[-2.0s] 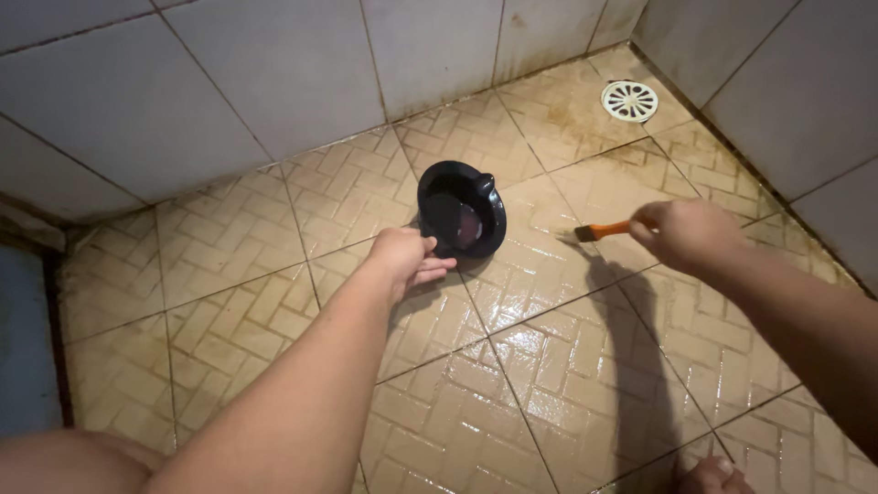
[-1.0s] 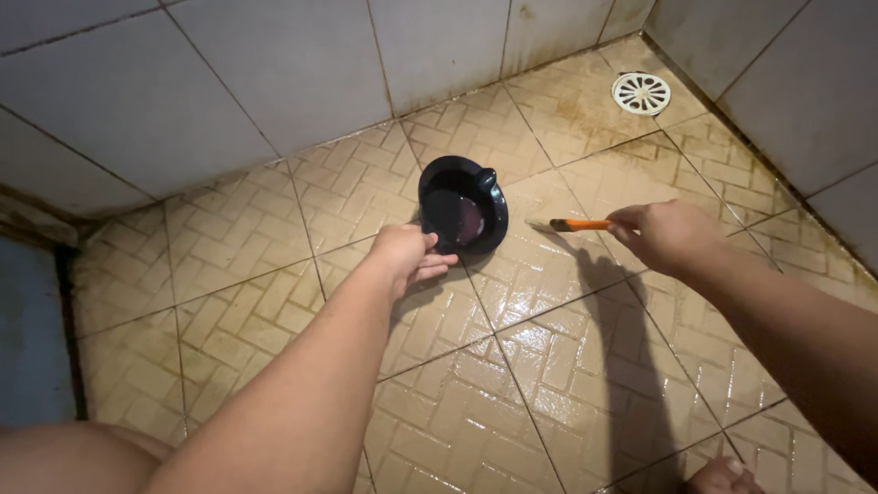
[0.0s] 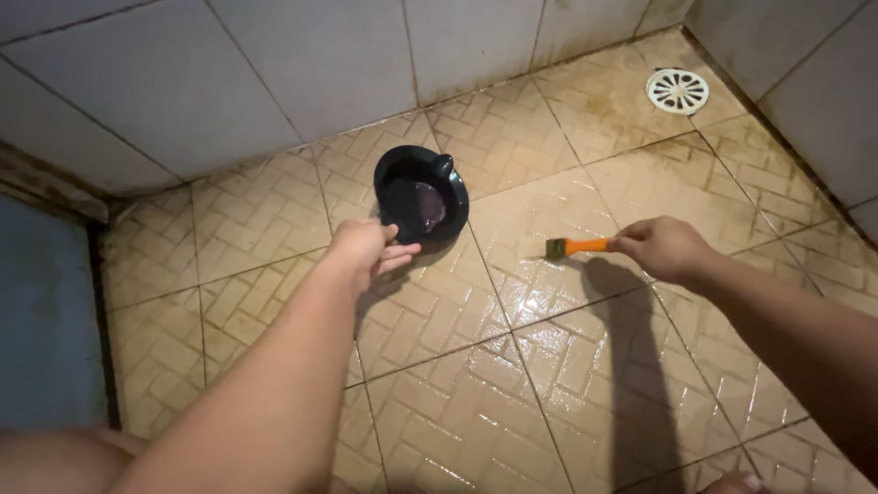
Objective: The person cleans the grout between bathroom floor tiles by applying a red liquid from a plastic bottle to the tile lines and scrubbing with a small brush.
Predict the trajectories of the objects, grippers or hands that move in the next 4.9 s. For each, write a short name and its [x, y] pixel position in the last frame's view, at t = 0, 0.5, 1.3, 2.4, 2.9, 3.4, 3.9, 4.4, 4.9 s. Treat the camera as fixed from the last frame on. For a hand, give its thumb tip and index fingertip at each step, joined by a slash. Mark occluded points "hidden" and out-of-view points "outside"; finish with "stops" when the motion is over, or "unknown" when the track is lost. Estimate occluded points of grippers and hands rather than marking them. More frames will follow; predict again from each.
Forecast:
black plastic bowl: [421, 199] [419, 207] [432, 207] [434, 213] [448, 217] [469, 197] [507, 169] [508, 168] [503, 185]
orange-handled paintbrush: [579, 247] [553, 249] [524, 242] [536, 249] [712, 228] [760, 216] [562, 180] [598, 153] [704, 180]
left hand: [390, 230]/[392, 225] [384, 237]/[390, 236] [395, 235]/[400, 233] [391, 238]/[400, 227] [409, 239]/[417, 230] [432, 225]/[436, 229] [472, 199]/[481, 199] [472, 199]/[479, 198] [463, 212]/[470, 215]
right hand: [614, 246]/[617, 248] [582, 246]/[586, 239] [556, 245]/[556, 235] [568, 255]/[569, 244] [736, 243]/[726, 247] [759, 236]/[758, 264] [593, 191]/[599, 189] [647, 163]/[635, 174] [718, 204]/[701, 201]

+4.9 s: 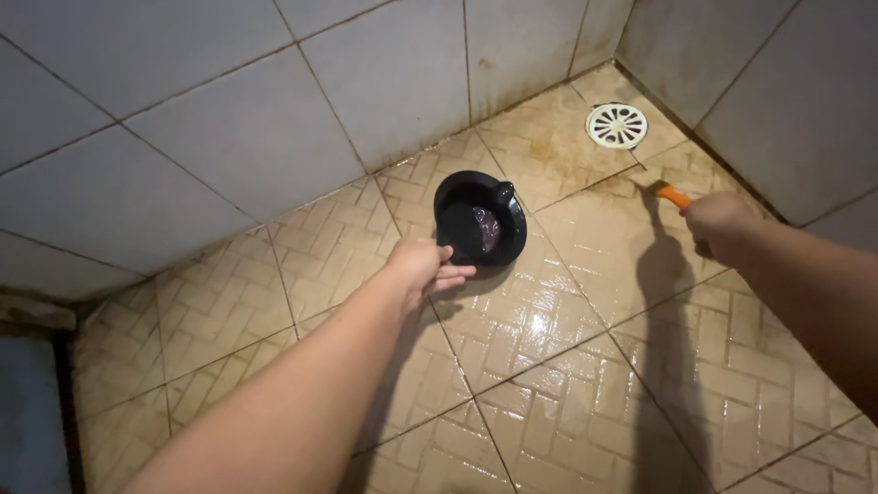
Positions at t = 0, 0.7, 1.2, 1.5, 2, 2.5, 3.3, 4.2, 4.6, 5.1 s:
black plastic bowl: [480, 220] [478, 220] [464, 207] [467, 204] [478, 203] [490, 203] [497, 200] [500, 196] [497, 200] [490, 200]
orange-handled paintbrush: [672, 196] [664, 198] [563, 182] [518, 208] [529, 221] [650, 187] [660, 193] [616, 196] [641, 188] [648, 197]
left hand: [444, 249]/[452, 250] [442, 251]/[453, 253] [431, 238]/[440, 237] [440, 234]/[449, 232] [452, 233]/[456, 233] [465, 232]/[467, 231] [463, 227]/[471, 229] [470, 226]/[476, 224] [469, 229]/[475, 228] [461, 229]/[467, 229]
right hand: [689, 218]/[673, 216] [688, 218]/[668, 215] [613, 181]/[607, 190] [553, 196]/[557, 192] [577, 199]/[569, 213] [672, 199]/[662, 208] [682, 209]/[673, 213] [656, 216]/[638, 216] [666, 205]/[649, 207] [668, 204]/[671, 214]

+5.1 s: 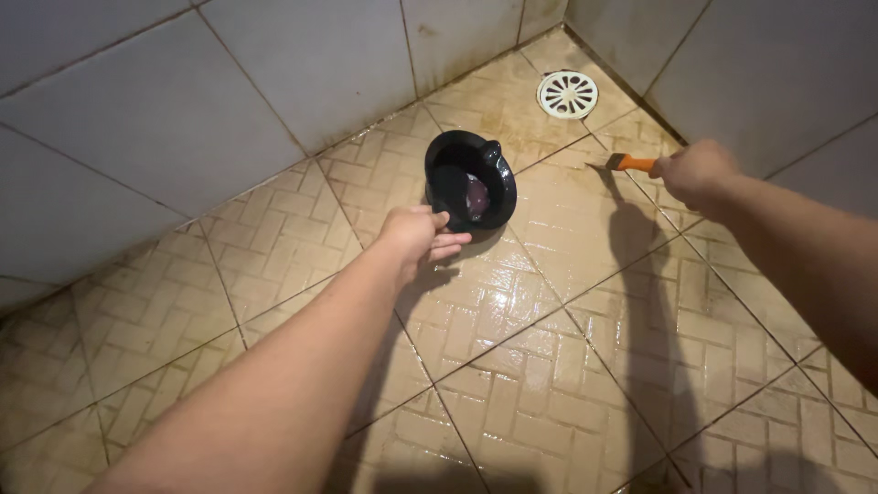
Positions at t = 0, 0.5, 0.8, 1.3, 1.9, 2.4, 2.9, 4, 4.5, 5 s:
black plastic bowl: [469, 181] [473, 185] [479, 187] [486, 185] [490, 184] [491, 184] [480, 182] [466, 186] [457, 188] [453, 194]
orange-handled paintbrush: [634, 163] [622, 163] [626, 151] [643, 160] [666, 160] [654, 169] [667, 178] [627, 174] [625, 163] [606, 176]
left hand: [442, 215]/[448, 214] [446, 220]/[454, 220] [456, 224]/[462, 222] [462, 223]/[463, 217] [462, 219]/[469, 216] [462, 219]/[469, 217] [453, 218]/[457, 213] [441, 224]/[449, 220] [434, 227]/[441, 222] [428, 233]/[434, 229]
right hand: [655, 169]/[658, 180] [641, 162]/[655, 163] [645, 151]/[659, 153] [670, 160]/[681, 171] [692, 176]/[686, 182] [691, 177]/[680, 185] [703, 186]/[694, 196] [654, 170]/[653, 188] [656, 171]/[654, 181] [649, 172]/[645, 179]

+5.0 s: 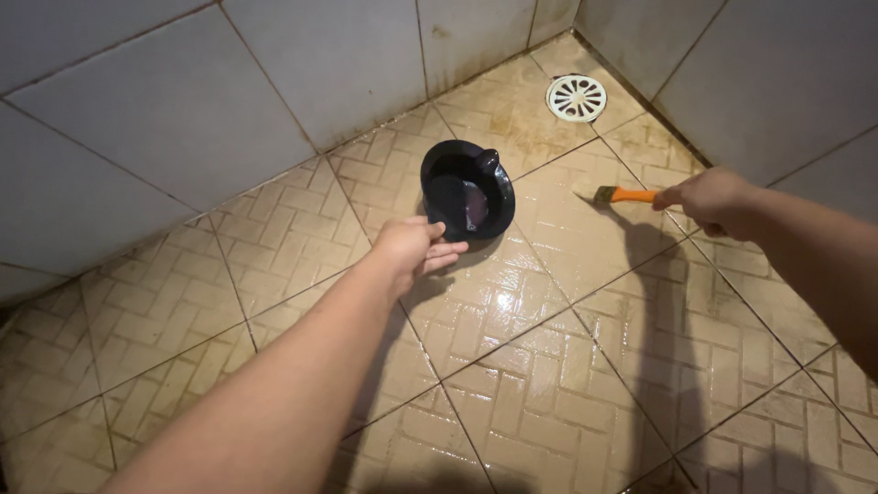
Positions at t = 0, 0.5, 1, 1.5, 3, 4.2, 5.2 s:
black plastic bowl: [468, 191] [477, 181] [477, 183] [475, 173] [459, 155] [484, 156] [488, 151]
orange-handled paintbrush: [626, 195] [642, 184] [596, 176] [619, 150] [541, 133] [619, 127] [658, 127]
left hand: [438, 226]/[445, 223] [447, 216]/[457, 217] [448, 215]/[456, 215] [442, 209]/[449, 205] [442, 178]/[443, 180] [454, 186]/[461, 187] [453, 183]/[457, 180]
right hand: [670, 197]/[665, 203] [670, 194]/[665, 205] [631, 181]/[622, 193] [656, 158]/[649, 167] [582, 144]/[576, 156] [645, 152]/[626, 147] [660, 142]/[667, 153]

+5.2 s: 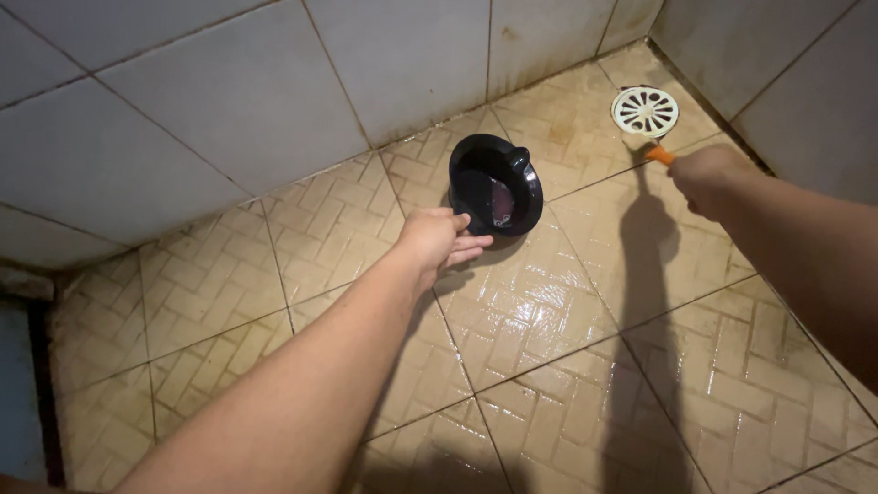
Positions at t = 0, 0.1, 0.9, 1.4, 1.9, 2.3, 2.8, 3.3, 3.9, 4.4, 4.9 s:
black plastic bowl: [495, 185] [496, 185] [489, 189] [481, 202] [476, 209] [491, 217] [477, 211] [390, 190] [333, 181] [376, 164] [391, 128]
orange-handled paintbrush: [658, 155] [632, 164] [637, 172] [697, 194] [702, 229] [693, 231] [677, 226] [566, 230] [566, 166] [468, 144] [433, 144]
left hand: [462, 218]/[465, 214] [463, 220]/[464, 215] [458, 221]/[466, 219] [452, 235]/[461, 232] [446, 242]/[454, 238] [462, 249]/[468, 248] [448, 243]/[453, 241] [368, 227]/[373, 225] [321, 223]/[327, 224] [349, 194]/[357, 193] [370, 152]/[375, 152]
right hand: [662, 170]/[668, 180] [662, 172]/[667, 184] [664, 185]/[658, 192] [710, 214]/[696, 214] [718, 245]/[706, 250] [713, 243]/[704, 252] [678, 240]/[678, 251] [594, 242]/[583, 248] [577, 187]/[578, 196] [497, 151]/[508, 151] [457, 137]/[466, 136]

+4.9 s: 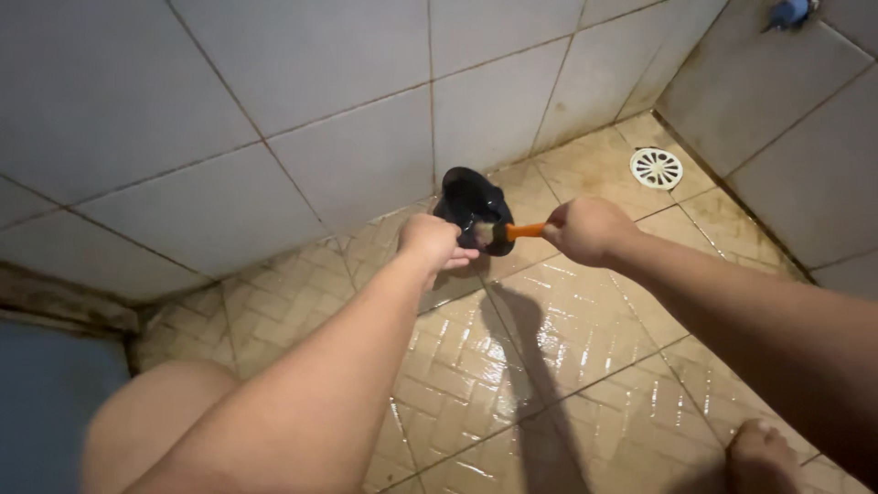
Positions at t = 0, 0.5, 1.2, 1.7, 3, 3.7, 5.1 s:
black plastic bowl: [475, 210] [494, 190] [504, 190] [500, 199] [491, 211] [500, 208] [486, 207]
orange-handled paintbrush: [519, 231] [537, 200] [576, 162] [607, 175] [626, 195] [635, 241] [611, 198]
left hand: [454, 232]/[455, 230] [473, 209]/[475, 210] [485, 210]/[487, 211] [478, 224]/[479, 223] [469, 238]/[461, 233] [479, 232]/[474, 231] [463, 231]/[460, 228]
right hand: [546, 227]/[550, 224] [567, 196]/[575, 195] [613, 168]/[602, 178] [642, 184]/[621, 186] [644, 201]/[657, 211] [667, 236]/[663, 246] [629, 201]/[634, 206]

